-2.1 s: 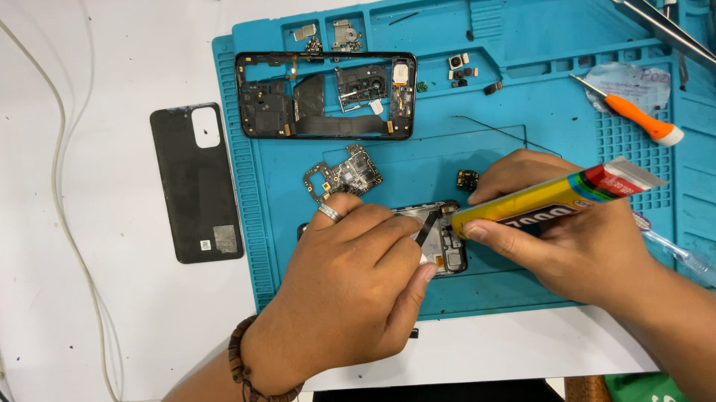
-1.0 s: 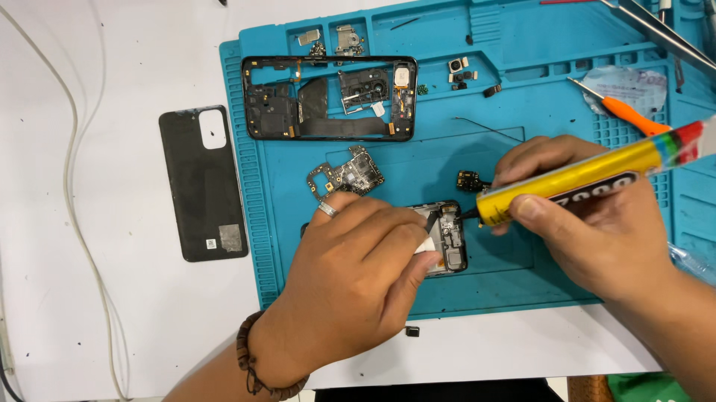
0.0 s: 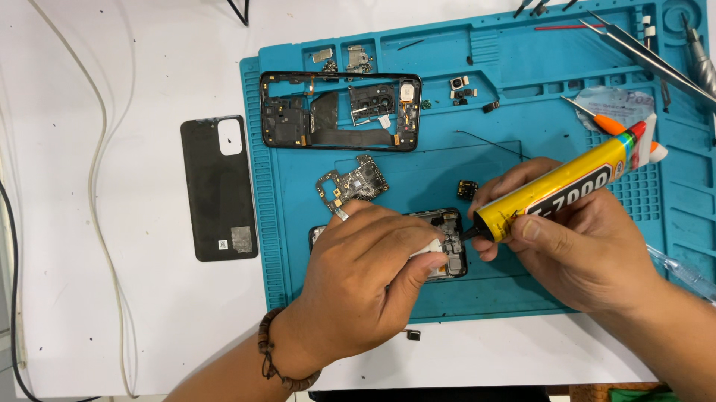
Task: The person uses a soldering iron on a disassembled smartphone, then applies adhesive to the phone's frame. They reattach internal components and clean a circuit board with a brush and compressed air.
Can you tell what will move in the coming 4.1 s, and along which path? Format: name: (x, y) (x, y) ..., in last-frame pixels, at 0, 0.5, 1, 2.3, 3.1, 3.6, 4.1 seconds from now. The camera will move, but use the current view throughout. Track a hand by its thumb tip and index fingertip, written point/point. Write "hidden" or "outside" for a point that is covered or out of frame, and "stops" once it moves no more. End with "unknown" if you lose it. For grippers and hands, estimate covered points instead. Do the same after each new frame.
yellow T-7000 glue tube: (563, 185) (575, 188) (567, 229) (607, 235) (537, 146) stops
white glue cap: (428, 248) (429, 250) (436, 254) (454, 267) hidden hidden hidden
tiny round vibration motor: hidden hidden hidden hidden (480, 230) (471, 246) (460, 267)
left hand: (439, 256)/(437, 242) (441, 257)/(433, 248) (443, 265)/(432, 252) (467, 287)/(453, 252) (447, 285)/(427, 223) (455, 267)/(433, 227) (449, 272)/(451, 269)
right hand: (513, 223)/(490, 199) (516, 231)/(496, 198) (490, 265)/(489, 219) (527, 267)/(513, 223) (524, 195)/(571, 152) (485, 244)/(495, 240) (465, 274)/(471, 263)

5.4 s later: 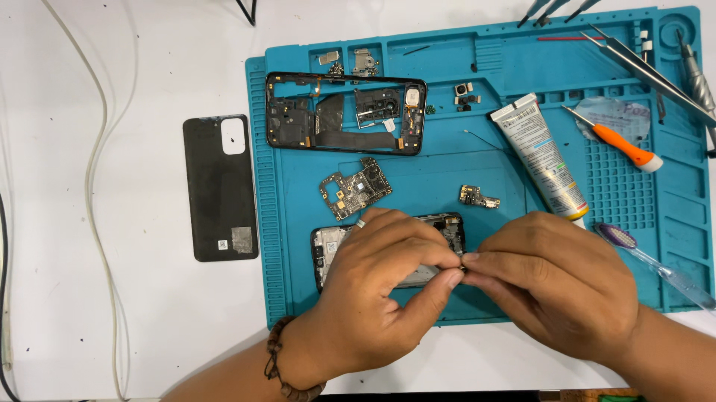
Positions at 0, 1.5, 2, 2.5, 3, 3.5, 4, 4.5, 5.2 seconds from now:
phone display assembly with silver back: (388, 252) (388, 252) (383, 255) (385, 254) (387, 254) (391, 244) (392, 232) (394, 234) (397, 267)
tiny round vibration motor: (462, 264) (453, 247) (445, 241) (446, 240) (446, 237) (451, 237) (450, 233) hidden hidden
left hand: (458, 269)/(457, 270) (442, 252)/(442, 255) (417, 249)/(413, 268) (417, 255)/(421, 264) (425, 252)/(419, 264) (428, 243)/(435, 246) (441, 241)/(445, 233) (447, 242)/(450, 232) (464, 287)/(453, 233)
right hand: (464, 277)/(468, 257) (467, 246)/(469, 248) (455, 239)/(461, 238) (456, 238)/(461, 235) (454, 240)/(463, 237) (468, 254)/(458, 241) (471, 255)/(455, 239) (488, 229)/(486, 207) (485, 216)/(481, 197)

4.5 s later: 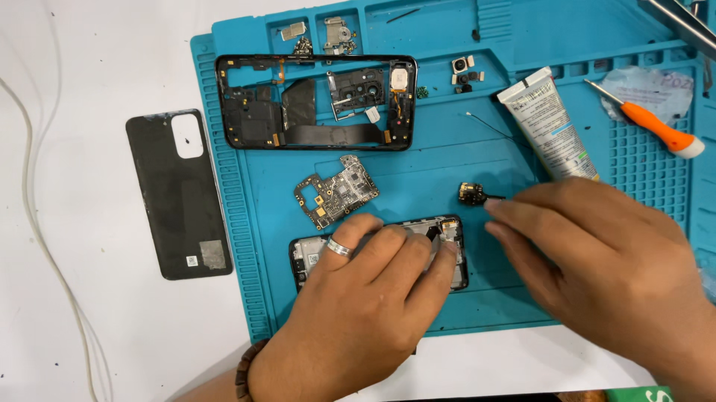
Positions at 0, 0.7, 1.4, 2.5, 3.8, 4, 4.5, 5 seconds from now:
phone display assembly with silver back: (379, 261) (382, 305) (385, 282) (440, 311) (423, 256) (425, 261) (414, 260) (397, 293)
small charging port board: (477, 195) (474, 204) (485, 218) stops
left hand: (443, 265)/(447, 249) (464, 325)/(450, 260) (427, 299)/(415, 231) (440, 365)/(429, 237) (410, 277)/(415, 211) (411, 273)/(418, 226) (407, 268)/(410, 231) (386, 297)/(409, 228)
right hand: (492, 239)/(490, 214) (489, 227)/(484, 204) (513, 232)/(504, 190) (481, 264)/(459, 239) (451, 297)/(451, 249) (449, 306)/(454, 258) (460, 314)/(462, 253) (564, 176)/(604, 99)

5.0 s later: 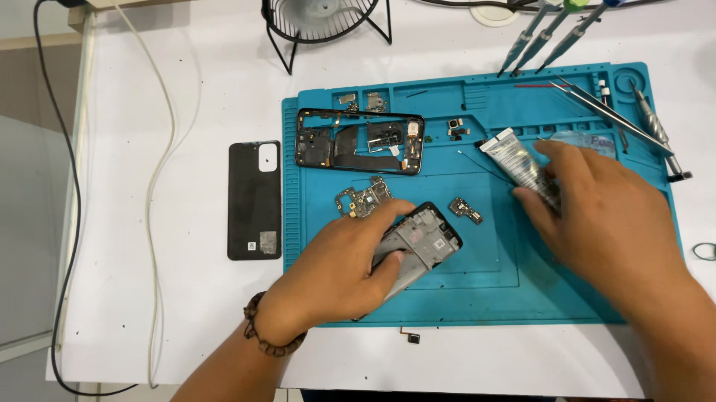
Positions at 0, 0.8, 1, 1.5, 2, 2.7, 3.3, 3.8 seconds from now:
yellow T-7000 glue tube: (526, 170) (630, 135) (632, 137) (650, 144) stops
phone display assembly with silver back: (407, 255) (414, 271) (413, 272) (417, 275) (429, 260) (424, 268) (408, 278) (405, 282)
phone motherboard: (365, 200) (365, 200) (365, 200) (365, 200) (365, 200) (372, 204) (372, 205) (394, 204)
left hand: (399, 256)/(417, 216) (411, 276)/(431, 234) (411, 277)/(428, 235) (414, 279)/(433, 235) (421, 254)/(424, 226) (394, 225)/(400, 186) (381, 219)/(377, 177) (390, 217)/(393, 179)
right hand: (525, 194)/(545, 145) (615, 158)/(661, 117) (609, 162)/(662, 115) (524, 199)/(531, 168) (520, 197)/(526, 171) (471, 256)/(453, 226) (453, 277)/(448, 236) (449, 283)/(445, 244)

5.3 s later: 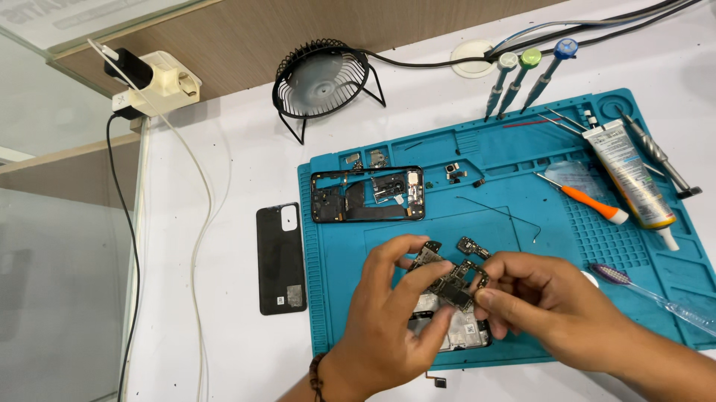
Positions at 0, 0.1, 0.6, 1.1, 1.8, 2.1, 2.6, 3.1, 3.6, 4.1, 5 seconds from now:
phone display assembly with silver back: (435, 323) (435, 323) (435, 323) (435, 323) (435, 323) (435, 323) (435, 323) (435, 323) (422, 319) (428, 321) (321, 203)
phone motherboard: (446, 279) (444, 284) (396, 254) (418, 268) (406, 262) (405, 259) (426, 275) (428, 282) (442, 252) (436, 258) (421, 302)
left hand: (448, 302)/(445, 265) (426, 288)/(441, 265) (394, 265)/(400, 243) (390, 279)/(407, 256) (401, 270)/(411, 265) (397, 266)/(400, 251) (414, 280)/(419, 279) (415, 267)/(411, 254) (402, 310)/(400, 274) (410, 348)/(408, 300) (310, 216)/(290, 195)
right hand: (479, 295)/(481, 312) (475, 303)/(475, 316) (494, 204)/(493, 185) (436, 283)/(418, 254) (485, 175)/(468, 162) (449, 219)/(433, 200) (450, 291)/(449, 287) (454, 291)/(455, 281) (464, 273)/(463, 254) (469, 271)/(462, 259) (446, 317)/(436, 299)

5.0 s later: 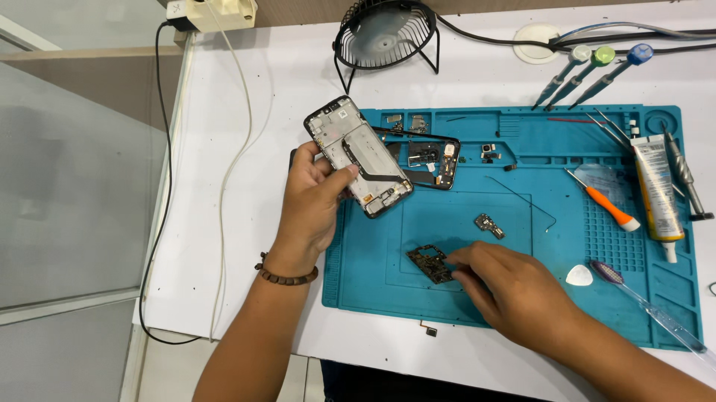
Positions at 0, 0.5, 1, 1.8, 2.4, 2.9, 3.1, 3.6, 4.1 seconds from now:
phone display assembly with silver back: (358, 156) (372, 143) (380, 133) (378, 150) stops
phone motherboard: (433, 264) (432, 260) (439, 259) (468, 240) (449, 233) (457, 236) (461, 234) (461, 227) (484, 267)
clear toothbrush with purple head: (649, 307) (649, 307) (649, 307) (649, 307) (649, 307) (671, 304) outside outside outside
left hand: (353, 166)/(336, 142) (364, 150)/(350, 154) (368, 158)/(364, 160) (466, 246)/(469, 228) (451, 236)/(451, 227) (457, 241)/(458, 227) (458, 240)/(461, 221) (459, 237)/(462, 200) (483, 271)/(488, 257)
right hand: (457, 280)/(451, 263) (456, 273)/(452, 257) (463, 264)/(458, 258) (507, 251)/(496, 242) outside (693, 314)/(711, 305) outside outside outside

